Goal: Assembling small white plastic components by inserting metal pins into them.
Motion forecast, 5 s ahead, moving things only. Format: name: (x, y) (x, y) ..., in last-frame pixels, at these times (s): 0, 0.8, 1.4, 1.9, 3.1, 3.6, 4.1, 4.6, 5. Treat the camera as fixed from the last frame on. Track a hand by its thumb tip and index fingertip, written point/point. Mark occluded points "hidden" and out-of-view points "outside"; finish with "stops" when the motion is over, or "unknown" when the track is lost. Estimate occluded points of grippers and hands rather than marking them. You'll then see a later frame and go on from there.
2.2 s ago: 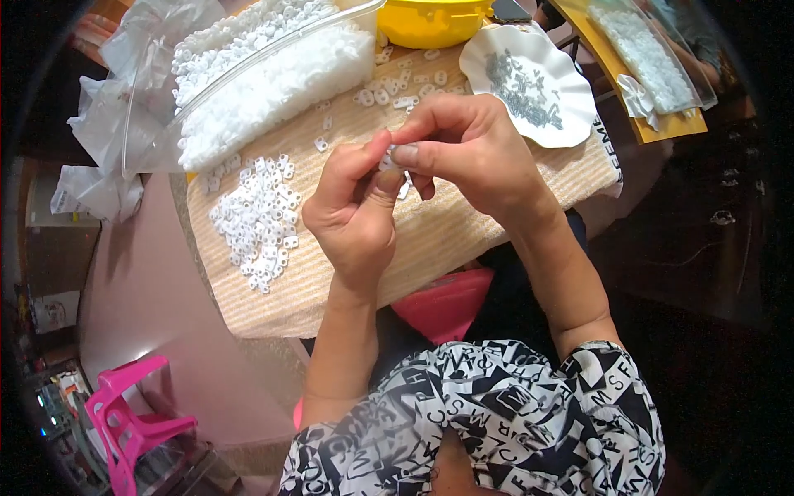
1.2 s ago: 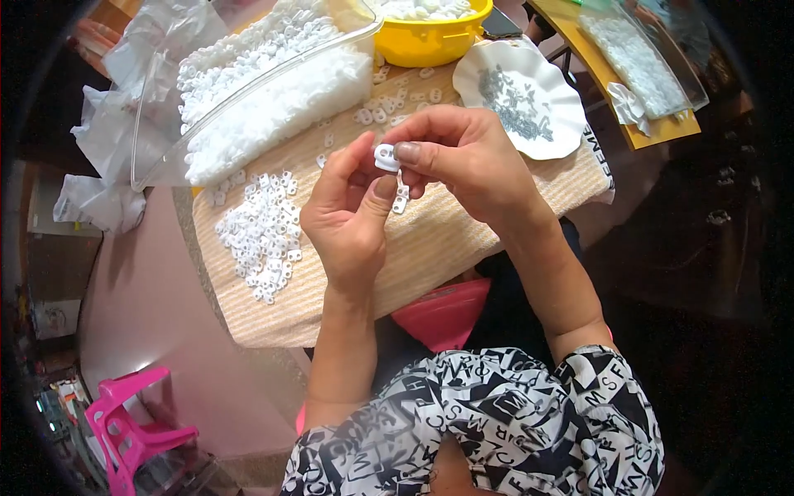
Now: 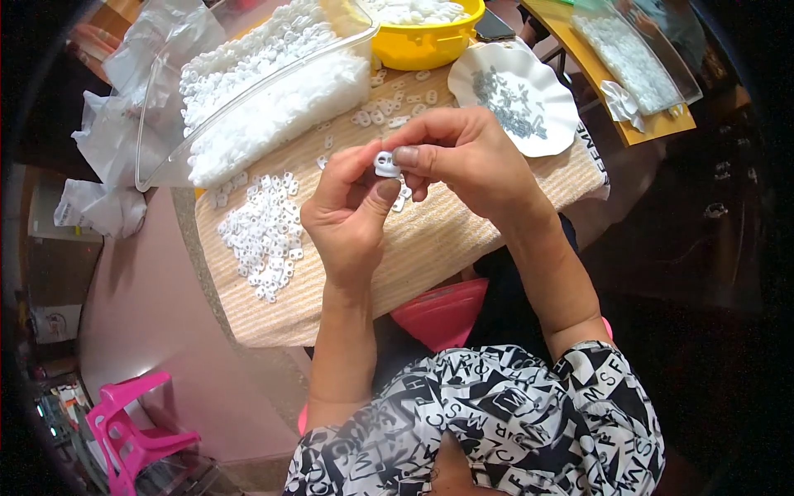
white two-hole plastic insert: hidden hidden hidden hidden (396, 160) (399, 160) (399, 167) (387, 157) (332, 151)
small metal spring pin: hidden hidden hidden hidden (419, 139) (406, 150) (401, 161) (362, 148) (332, 140)
left hand: (395, 180)/(376, 146) (423, 181)/(437, 162) (429, 156)/(437, 148) (403, 159)/(407, 148) (391, 167)/(387, 144) (394, 164)/(385, 150) (397, 167)/(391, 157) (382, 159)/(376, 148) (326, 160)/(323, 144)
right hand: (400, 157)/(389, 154) (533, 96)/(531, 77) (528, 109)/(528, 100) (531, 105)/(522, 96) (428, 131)/(420, 132) (412, 148)/(408, 152) (411, 157)/(410, 158) (426, 126)/(415, 121) (473, 116)/(466, 110)

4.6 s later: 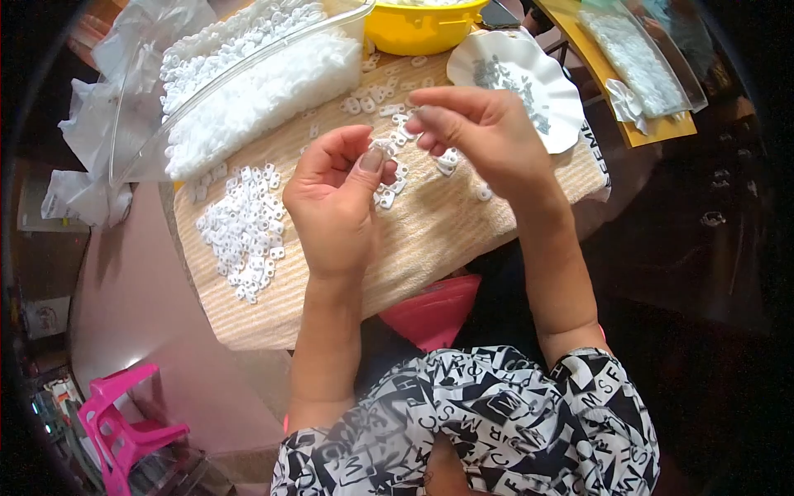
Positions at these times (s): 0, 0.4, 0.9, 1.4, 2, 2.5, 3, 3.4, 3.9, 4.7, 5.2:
white two-hole plastic insert: (378, 148) (318, 139) (326, 138) (367, 148) (392, 153) (391, 152) (396, 153) (399, 168) (401, 183) hidden hidden
white oval plastic shell: hidden hidden hidden (428, 129) (408, 131) (402, 134) (401, 136) (402, 153) (401, 173) (396, 150) hidden
small metal spring pin: (351, 137) (318, 127) (327, 128) (370, 142) hidden hidden hidden hidden hidden hidden hidden
left hand: (374, 149)/(367, 136) (311, 149)/(307, 131) (318, 150)/(314, 131) (356, 153)/(353, 134) (384, 160)/(382, 141) (384, 158)/(383, 139) (394, 160)/(389, 138) (407, 183)/(389, 135) (418, 197)/(395, 161) (395, 176)/(375, 118) (382, 153)/(373, 136)
right hand: (425, 114)/(412, 108) (476, 105)/(468, 98) (457, 152)/(455, 148) (430, 129)/(430, 122) (424, 128)/(414, 119) (418, 136)/(406, 123) (417, 137)/(408, 130) (416, 149)/(410, 143) (415, 168)/(411, 164) (411, 142)/(401, 136) outside

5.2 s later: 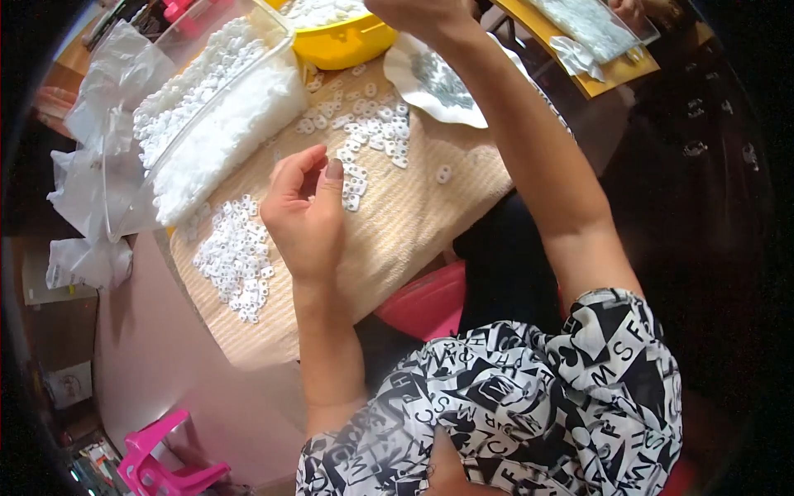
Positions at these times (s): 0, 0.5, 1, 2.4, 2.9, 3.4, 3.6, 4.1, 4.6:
white two-hole plastic insert: hidden hidden hidden (388, 146) (336, 157) (345, 158) (345, 157) (351, 160) (341, 158)
small metal spring pin: hidden hidden hidden hidden (349, 115) (348, 141) (346, 145) (349, 152) (341, 151)
left hand: (338, 163)/(327, 150) (398, 160)/(407, 147) (403, 160)/(409, 146) (383, 162)/(384, 143) (329, 163)/(325, 139) (335, 165)/(332, 146) (339, 165)/(333, 147) (348, 164)/(341, 149) (349, 161)/(341, 154)
right hand: outside (496, 66)/(491, 54) (483, 64)/(474, 55) (468, 46)/(461, 39) (358, 109)/(354, 106) (353, 129)/(348, 138) (351, 134)/(349, 141) (351, 142)/(351, 151) (349, 154)/(348, 157)

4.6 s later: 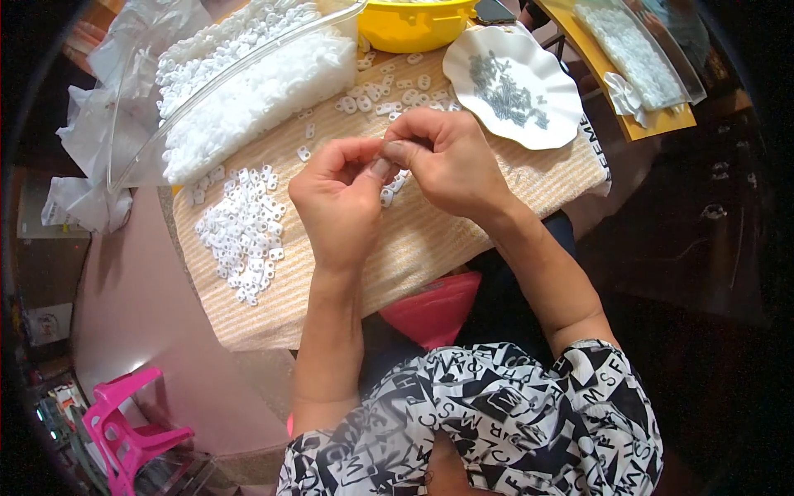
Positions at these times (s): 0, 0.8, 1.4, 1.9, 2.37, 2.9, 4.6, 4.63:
white two-hole plastic insert: (383, 150) (366, 144) (361, 139) (360, 141) (387, 147) (387, 143) (398, 182) (398, 182)
white oval plastic shell: hidden hidden hidden (413, 107) (401, 126) (398, 127) (401, 170) (401, 171)
small metal spring pin: (384, 141) (370, 135) (364, 133) hidden hidden hidden hidden hidden
left hand: (389, 154)/(381, 144) (363, 148)/(359, 138) (359, 147)/(353, 128) (359, 149)/(352, 131) (377, 152)/(377, 133) (377, 151)/(377, 133) (410, 203)/(391, 166) (412, 203)/(392, 167)
right hand: (390, 146)/(388, 149) (476, 79)/(474, 72) (442, 104)/(435, 99) (429, 105)/(424, 108) (412, 129)/(404, 113) (411, 134)/(398, 115) (411, 167)/(408, 166) (411, 168)/(409, 167)

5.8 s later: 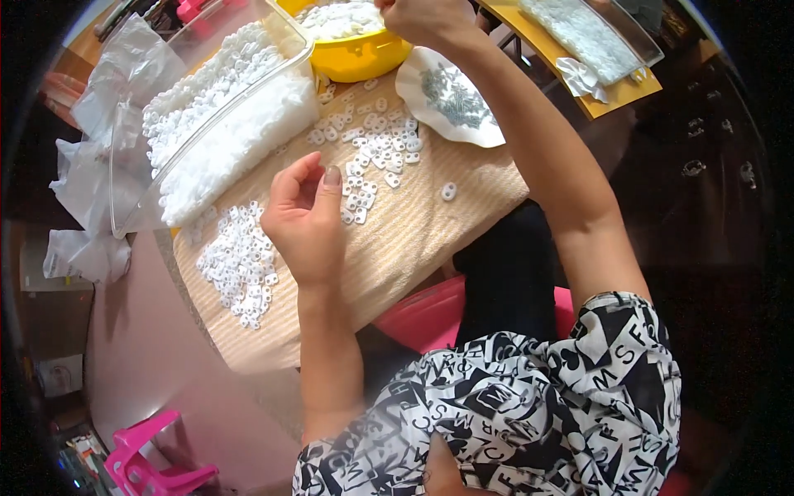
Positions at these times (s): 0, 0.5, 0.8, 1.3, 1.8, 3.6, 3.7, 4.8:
left hand: (333, 172)/(320, 158) (375, 187)/(382, 172) (368, 189)/(374, 174) (347, 189)/(350, 174) (363, 184)/(369, 176) (344, 176)/(342, 162) (344, 176)/(341, 163) (348, 176)/(346, 167)
right hand: (388, 5)/(387, 6) (487, 69)/(479, 60) (461, 75)/(449, 65) (475, 73)/(470, 69) (469, 56)/(462, 50) (361, 160)/(362, 162) stops

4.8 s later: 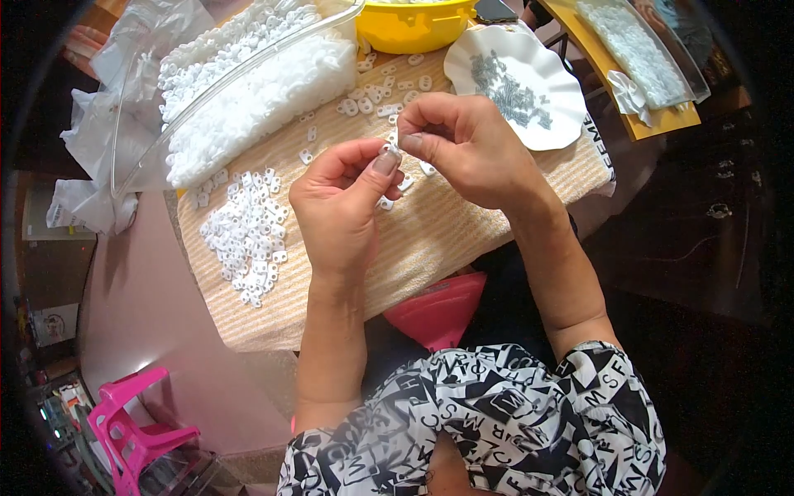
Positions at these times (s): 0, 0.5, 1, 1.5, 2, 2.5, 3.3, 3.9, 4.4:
white two-hole plastic insert: (391, 151) (391, 151) (391, 155) (391, 155) (386, 157) (391, 146) (299, 141) (303, 140) (351, 144)
small metal spring pin: (397, 141) (397, 142) (397, 147) (396, 147) (396, 140) (395, 133) (302, 128) (307, 128) (354, 136)
left hand: (388, 154)/(386, 144) (388, 154)/(386, 144) (385, 159)/(386, 146) (388, 159)/(387, 145) (386, 158)/(382, 153) (382, 151)/(384, 140) (291, 148)/(287, 135) (297, 145)/(294, 134) (340, 148)/(340, 135)
right hand: (408, 143)/(409, 143) (407, 145)/(409, 145) (405, 147)/(403, 149) (405, 149)/(404, 150) (398, 151)/(398, 154) (410, 126)/(403, 126) (454, 101)/(455, 91) (379, 113)/(367, 106) (405, 113)/(392, 114)

